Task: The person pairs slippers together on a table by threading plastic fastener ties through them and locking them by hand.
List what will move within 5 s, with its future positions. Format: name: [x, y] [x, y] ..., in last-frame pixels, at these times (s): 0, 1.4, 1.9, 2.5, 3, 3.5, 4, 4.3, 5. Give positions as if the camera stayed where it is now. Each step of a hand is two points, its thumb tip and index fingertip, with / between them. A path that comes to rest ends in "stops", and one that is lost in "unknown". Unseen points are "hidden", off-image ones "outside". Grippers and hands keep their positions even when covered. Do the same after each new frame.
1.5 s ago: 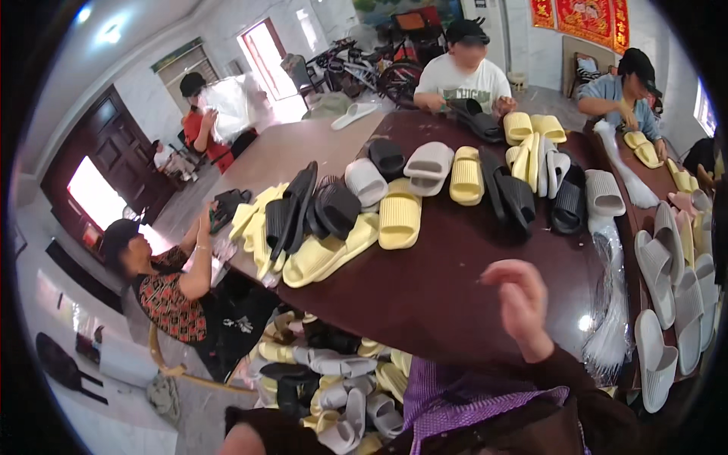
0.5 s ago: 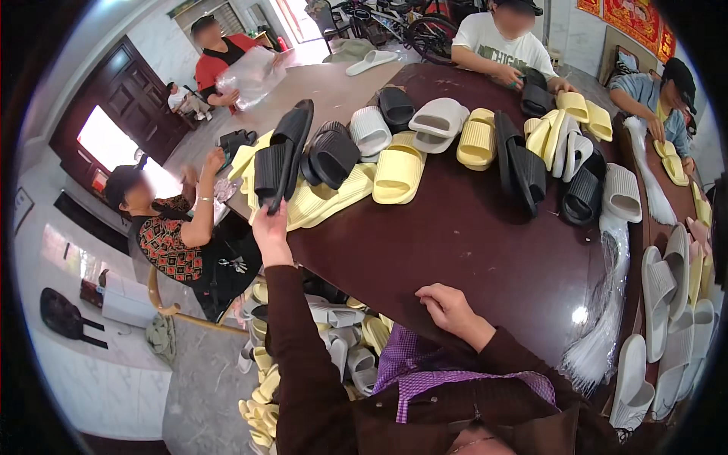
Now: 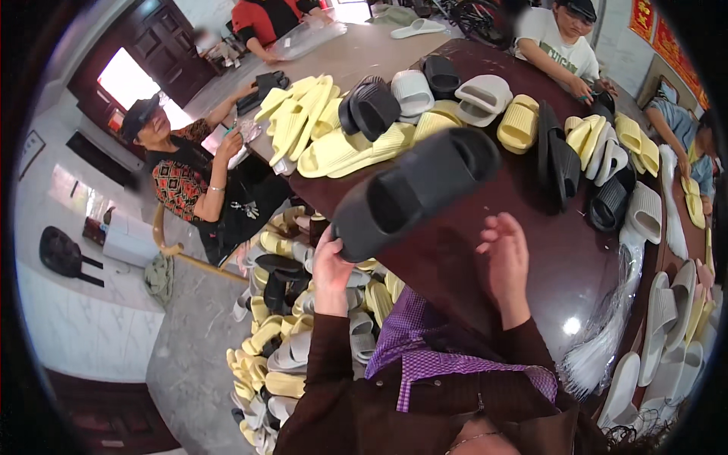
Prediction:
black ribbed slipper: [387, 209] [436, 213] [427, 211] stops
black ribbed slipper: [446, 171] [493, 236] stops
nested pair of yellow slippers: [299, 117] [299, 117] [306, 110] [291, 120] [290, 122] [295, 122] [286, 79] [314, 93] [377, 94]
left hand: [340, 242]/[341, 215] [279, 166]/[268, 157] [258, 141]/[261, 140] [265, 149]/[261, 145] [267, 148]/[264, 146] [270, 153]/[270, 152] [273, 118]/[267, 111] [308, 135]/[308, 116] [363, 192]/[359, 175]
right hand: [500, 234]/[497, 216] [533, 239]/[525, 234] [529, 238]/[522, 233] stops

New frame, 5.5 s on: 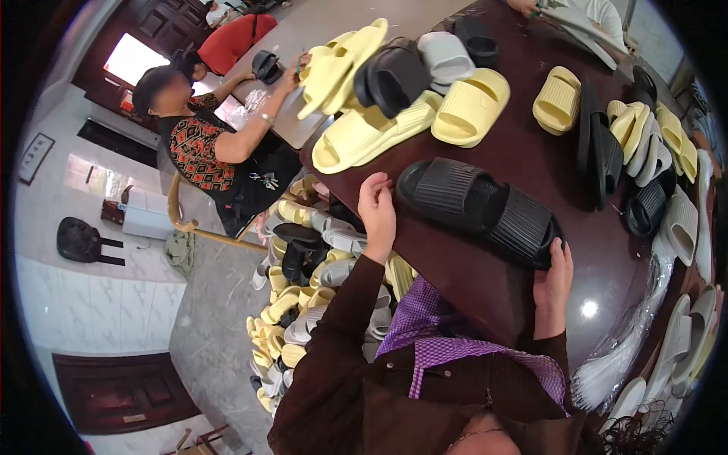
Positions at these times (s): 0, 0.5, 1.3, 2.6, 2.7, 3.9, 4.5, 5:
black ribbed slipper: [449, 196] [444, 202] [444, 197] [422, 216] [421, 219] [390, 209] [502, 301] [502, 301]
black ribbed slipper: [521, 226] [518, 228] [517, 227] [509, 251] [507, 257] [530, 288] [556, 275] [558, 322]
left hand: [385, 188]/[384, 177] [349, 327]/[348, 326] [354, 350]/[353, 348] [368, 231]/[398, 225] [370, 232]/[398, 226] [300, 182]/[320, 167] [442, 261]/[455, 218] [481, 264]/[482, 231]
right hand: [558, 239]/[551, 231] [556, 241]/[550, 232] [557, 238]/[551, 230] [556, 274]/[556, 254] [546, 279]/[549, 259] [556, 216]/[553, 194] [558, 317]/[586, 279] [586, 334]/[599, 323]

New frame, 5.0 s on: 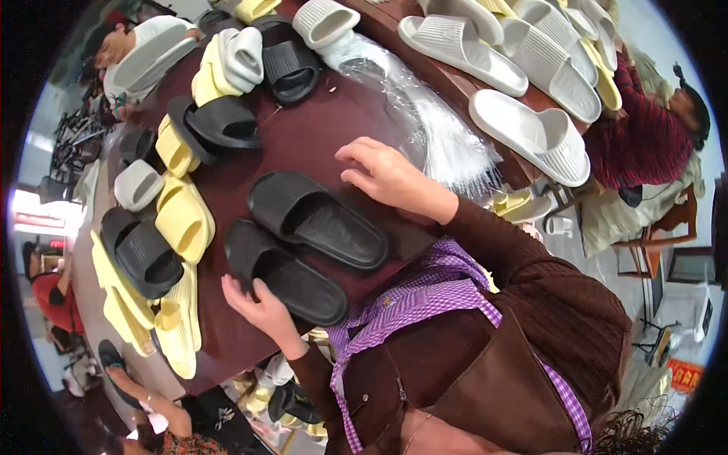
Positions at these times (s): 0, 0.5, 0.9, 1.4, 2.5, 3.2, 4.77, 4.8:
thin plastic fastener tie: hidden hidden hidden hidden [405, 208] [224, 260] [319, 247] [318, 246]
left hand: [256, 281]/[227, 274] [248, 306]/[223, 300] [274, 312]/[254, 303] [278, 309]/[259, 299] [402, 218]/[404, 199] [291, 272]/[293, 264] [334, 286]/[330, 284] [331, 279]/[327, 278]
right hand: [347, 176]/[341, 156] [427, 140]/[431, 131] [441, 137]/[448, 136] [435, 133]/[442, 138] [417, 226]/[423, 230] [438, 125]/[431, 105] [332, 222]/[329, 219] [328, 219]/[324, 217]

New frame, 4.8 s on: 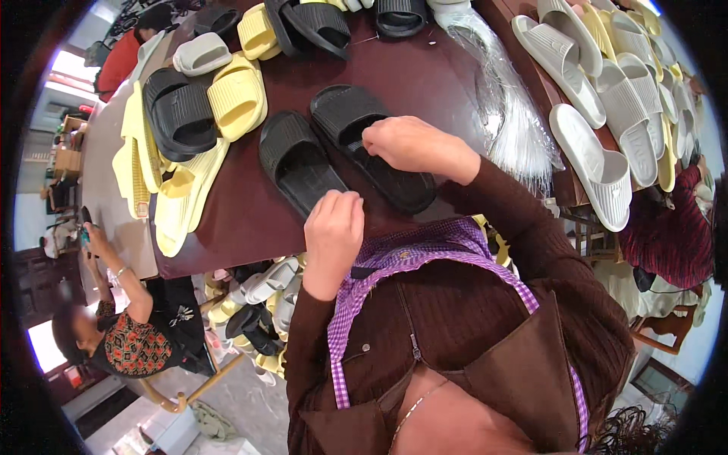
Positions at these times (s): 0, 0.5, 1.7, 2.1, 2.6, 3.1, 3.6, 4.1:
thin plastic fastener tie: [358, 171] [340, 87] [311, 86] [271, 125] [271, 125] [312, 108] [293, 104] [298, 97]
left hand: [360, 204]/[357, 202] [348, 175]/[345, 178] [319, 168]/[319, 162] [321, 162]/[321, 155] [320, 156]/[319, 149] [315, 162]/[308, 148] [284, 98]/[287, 96] [283, 99]/[289, 95]
right hand: [377, 152]/[374, 148] [360, 86]/[362, 81] [311, 71]/[316, 73] [278, 112]/[282, 112] [276, 115]/[280, 119] [310, 82]/[307, 89] [297, 115]/[296, 111] [306, 97]/[306, 96]

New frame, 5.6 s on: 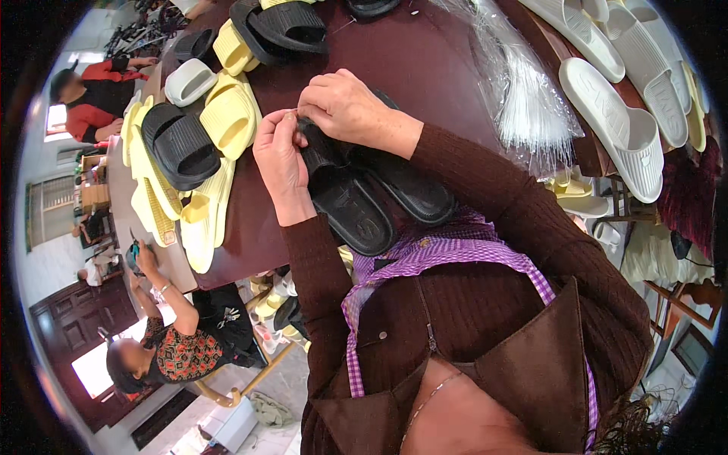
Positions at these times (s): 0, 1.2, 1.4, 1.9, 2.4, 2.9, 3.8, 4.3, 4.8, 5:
black ribbed slipper: [345, 193] [333, 182] [325, 188] [335, 154] hidden outside hidden hidden hidden hidden
black ribbed slipper: [412, 180] [371, 120] [363, 127] [385, 104] hidden hidden hidden hidden hidden hidden
pair of light gray slippers: [580, 28] [580, 28] [580, 28] [580, 28] [580, 28] [580, 28] outside outside outside outside
left hand: [288, 114]/[291, 112] [249, 141]/[253, 137] [263, 146]/[265, 141] [260, 142]/[263, 134] [266, 141]/[269, 134] [265, 142]/[268, 135] [268, 146]/[270, 140] [263, 151]/[264, 145] [257, 156]/[258, 150] [266, 156]/[264, 150]
right hand: [307, 109]/[309, 110] [378, 179]/[382, 164] [348, 185]/[362, 156] [355, 122]/[365, 109] unknown

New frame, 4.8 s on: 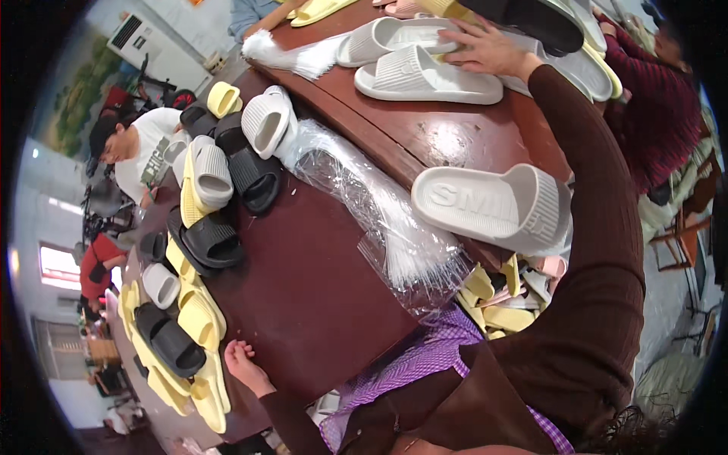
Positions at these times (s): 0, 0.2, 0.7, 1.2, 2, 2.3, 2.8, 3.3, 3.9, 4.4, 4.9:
yellow ribbed slipper: [210, 398] [210, 398] [210, 398] [209, 406] [243, 434] [239, 431] [247, 328] [251, 285] [243, 300] [301, 294] [308, 308]
yellow ribbed slipper: [210, 366] [210, 366] [210, 366] [210, 366] [238, 390] [279, 400] [298, 369] [255, 346] [234, 376] [251, 413] [297, 348]
pair of light gray slippers: [417, 64] [417, 64] [414, 56] [353, 182] stops
left hand: [234, 343]/[234, 338] [240, 344]/[238, 338] [241, 335]/[240, 330] [226, 405]/[227, 403] outside/[246, 452] [224, 449]/[219, 441] [201, 337]/[203, 322] [248, 375]/[248, 364] [223, 403]/[219, 393] [197, 429]/[190, 418] [222, 333]/[221, 323]
right hand: [468, 67]/[450, 57] [473, 54]/[456, 44] [472, 38]/[455, 30] [397, 55]/[377, 52] [224, 361]/[211, 367] [231, 382]/[218, 377] [240, 293]/[243, 293] [267, 253]/[265, 256] [264, 275]/[259, 282] [279, 215]/[272, 222] [263, 266]/[264, 253]

